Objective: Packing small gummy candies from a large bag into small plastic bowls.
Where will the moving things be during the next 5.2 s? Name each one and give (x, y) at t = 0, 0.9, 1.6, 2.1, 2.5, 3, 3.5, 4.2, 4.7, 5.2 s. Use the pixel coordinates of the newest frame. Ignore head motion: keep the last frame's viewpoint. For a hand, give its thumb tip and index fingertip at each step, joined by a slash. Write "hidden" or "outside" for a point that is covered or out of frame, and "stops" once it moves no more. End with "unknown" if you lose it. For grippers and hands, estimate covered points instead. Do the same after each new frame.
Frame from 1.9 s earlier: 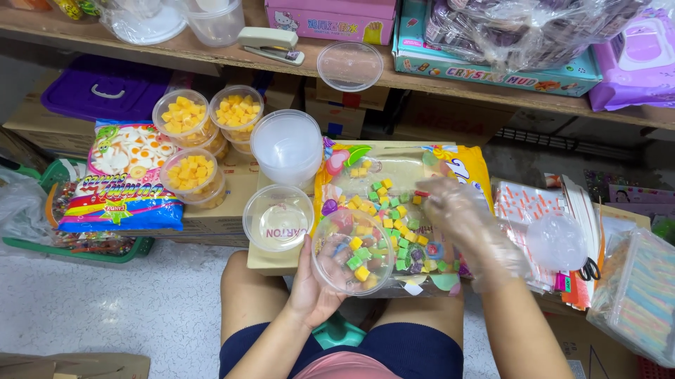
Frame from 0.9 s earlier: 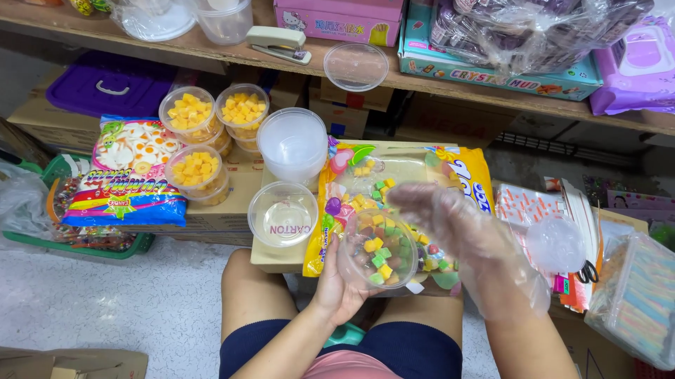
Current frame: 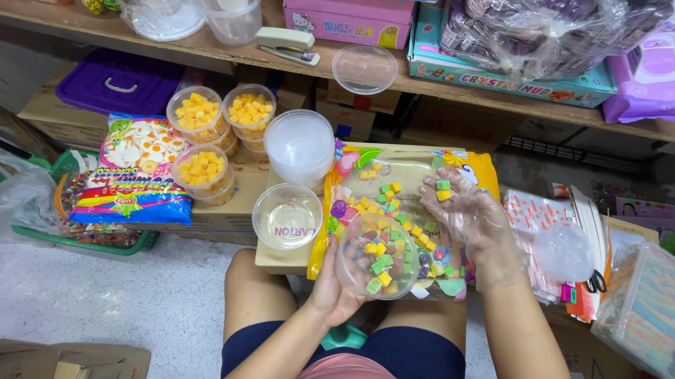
clear plastic bowl of mixed gummies: (378, 257) (352, 260) (383, 264) (352, 263) (332, 263) (320, 267) (335, 271) (388, 260) (359, 266) (364, 270)
left hand: (333, 235)/(369, 233) (313, 242)/(359, 233) (343, 247)/(383, 245) (313, 245)/(358, 235) (293, 244)/(345, 235) (284, 246)/(331, 233) (297, 247)/(346, 238) (345, 239)/(387, 235) (319, 247)/(362, 239) (323, 252)/(364, 244)
right hand: (455, 202)/(442, 173) (410, 199)/(379, 190) (455, 236)/(429, 220) (434, 238)/(423, 215) (425, 284)/(419, 258) (437, 264)/(446, 261) (467, 215)/(458, 188) (468, 218)/(428, 205) (429, 224)/(430, 199) (446, 226)/(435, 204)

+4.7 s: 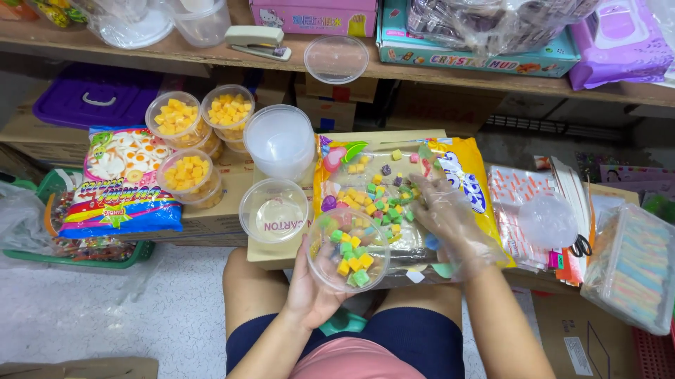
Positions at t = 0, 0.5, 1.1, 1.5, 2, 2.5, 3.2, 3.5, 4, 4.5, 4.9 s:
clear plastic bowl of mixed gummies: (347, 251) (352, 255) (368, 244) (336, 239) (337, 244) (340, 245) (354, 245) (362, 246) (362, 243) (342, 239) (368, 244)
left hand: (306, 236)/(348, 225) (310, 241)/(350, 229) (325, 231)/(369, 227) (297, 224)/(345, 213) (300, 227)/(346, 215) (301, 227)/(347, 216) (311, 229)/(356, 222) (316, 231)/(358, 223) (316, 229)/(360, 221) (298, 226)/(345, 216) (323, 229)/(368, 224)
right hand: (412, 204)/(411, 179) (426, 203)/(415, 184) (409, 212)/(389, 203) (406, 236)/(408, 233) (522, 311)/(521, 310) (436, 236)/(415, 217) (434, 200)/(428, 186) (457, 180)/(425, 182) (435, 189)/(427, 170) (407, 219)/(407, 210) (421, 193)/(388, 190)

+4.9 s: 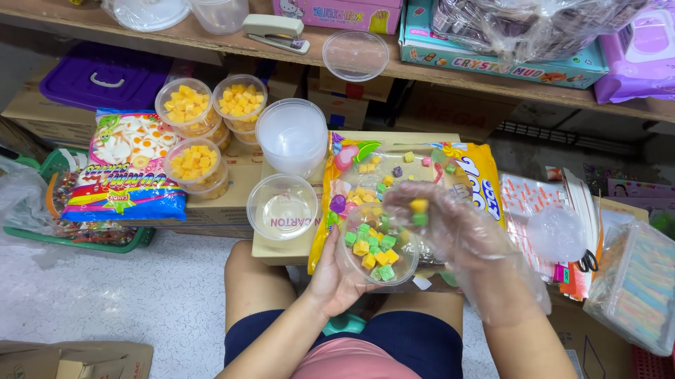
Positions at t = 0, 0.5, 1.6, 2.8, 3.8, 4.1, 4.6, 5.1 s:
clear plastic bowl of mixed gummies: (378, 245) (363, 243) (366, 243) (355, 241) (369, 237) (351, 233) (370, 231) (344, 231)
purple gummy candy: (398, 172) (398, 172) hidden hidden hidden hidden (418, 185) (340, 237)
left hand: (333, 227)/(378, 225) (319, 229)/(363, 224) (323, 228)/(365, 223) (311, 226)/(355, 220) (324, 221)/(366, 215) (305, 216)/(350, 209) (326, 206)/(370, 214) (298, 210)/(343, 211)
right hand: (441, 198)/(405, 192) (434, 243)/(432, 177) (452, 160)/(410, 170) (400, 178)/(399, 176) (428, 188)/(415, 178) (416, 201)/(405, 197) (451, 164)/(412, 161) (402, 171)/(394, 156)

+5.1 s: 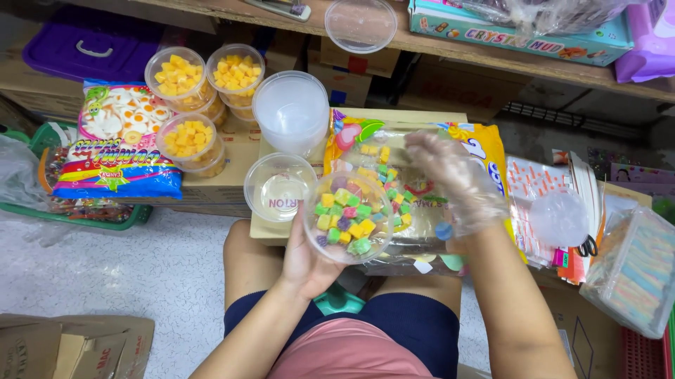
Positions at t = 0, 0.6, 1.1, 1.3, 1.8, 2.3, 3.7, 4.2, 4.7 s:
clear plastic bowl of mixed gummies: (348, 217) (357, 227) (379, 235) (365, 235) (349, 240) (364, 230) (386, 236) (387, 237) (364, 233)
purple gummy candy: (344, 223) (351, 232) (342, 246) (339, 251) (317, 244) (330, 236) hidden hidden (332, 239)
yellow gummy cubes: (369, 149) (438, 151) (399, 207) hidden hidden hidden hidden hidden hidden
yellow gummy cubes: hidden (370, 153) (370, 153) (370, 153) (370, 153) (433, 147) hidden hidden hidden
left hand: (301, 195)/(348, 197) (310, 210)/(354, 202) (335, 215)/(376, 207) (330, 215)/(373, 208) (320, 210)/(364, 211) (323, 199)/(370, 208) (341, 208)/(385, 200) (341, 212)/(384, 204) (350, 218)/(393, 223)
right hand: (412, 155)/(403, 139) (443, 160)/(440, 145) (447, 177)/(402, 179) (483, 155)/(438, 149) (384, 158)/(377, 141) (438, 138)/(420, 132) (391, 242)/(383, 245) (388, 250)/(396, 258) (605, 342)/(595, 343)

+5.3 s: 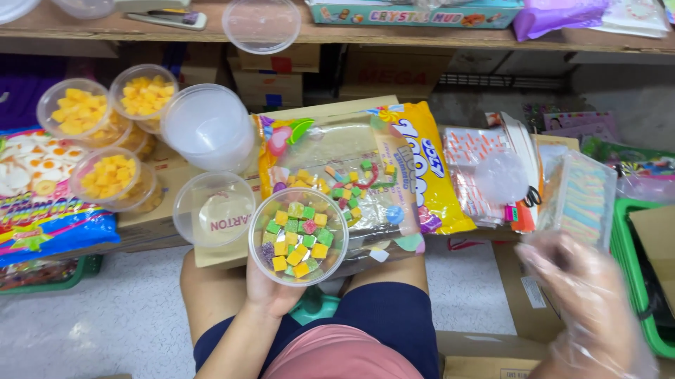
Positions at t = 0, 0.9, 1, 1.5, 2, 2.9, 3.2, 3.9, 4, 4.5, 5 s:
clear plastic bowl of mixed gummies: (298, 237) (281, 230) (282, 229) (311, 229) (289, 246) (282, 247) (306, 242) (318, 241) (324, 248) (298, 244) (232, 247)
purple gummy candy: (267, 252) (249, 249) (250, 249) (278, 243) (257, 259) (248, 259) (272, 252) (270, 256) (269, 257) (268, 260) hidden
left hand: (281, 224)/(327, 222) (244, 214)/(295, 208) (243, 213)/(294, 208) (258, 211)/(306, 205) (248, 226)/(295, 218) (243, 227)/(287, 213) (257, 224)/(298, 208) (271, 224)/(307, 210) (272, 227)/(312, 213) (251, 218)/(306, 209) (216, 227)/(275, 216)
right hand: (524, 254)/(523, 258) (360, 161)/(359, 151) (363, 148)/(358, 135) (341, 178)/(320, 174) (356, 189)/(352, 178) (327, 181)/(333, 179) (360, 157)/(339, 139) (289, 267)/(280, 254) (302, 269)/(294, 259) (344, 177)/(330, 181) (290, 208)/(275, 163)

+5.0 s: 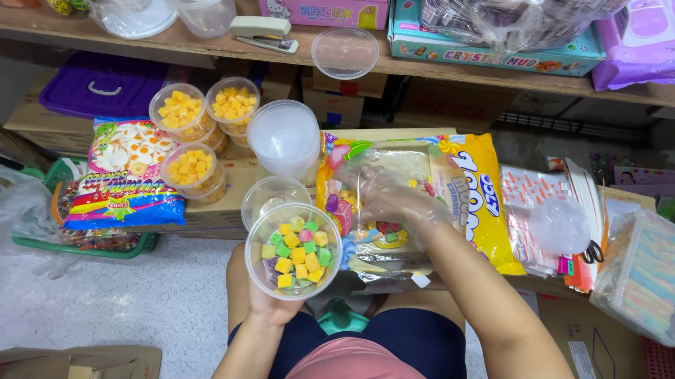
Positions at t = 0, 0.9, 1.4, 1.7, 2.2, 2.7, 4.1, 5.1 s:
clear plastic bowl of mixed gummies: (293, 251) (325, 256) (365, 262) (371, 264) (354, 264) (359, 257) (352, 252) (351, 254)
green and yellow gummy cubes: hidden hidden (399, 220) (382, 237) hidden hidden hidden hidden
left hand: (283, 230)/(333, 229) (299, 233)/(346, 225) (321, 236)/(359, 223) (326, 237)/(367, 226) (317, 234)/(369, 233) (317, 232)/(368, 229) (317, 230)/(365, 225) (313, 234)/(359, 225)
right hand: (348, 224)/(339, 181) (412, 198)/(413, 186) (409, 210)/(398, 203) (401, 227)/(380, 219) (434, 196)/(416, 187) (419, 189)/(415, 174) (407, 212)/(398, 196) (445, 223)/(436, 210)

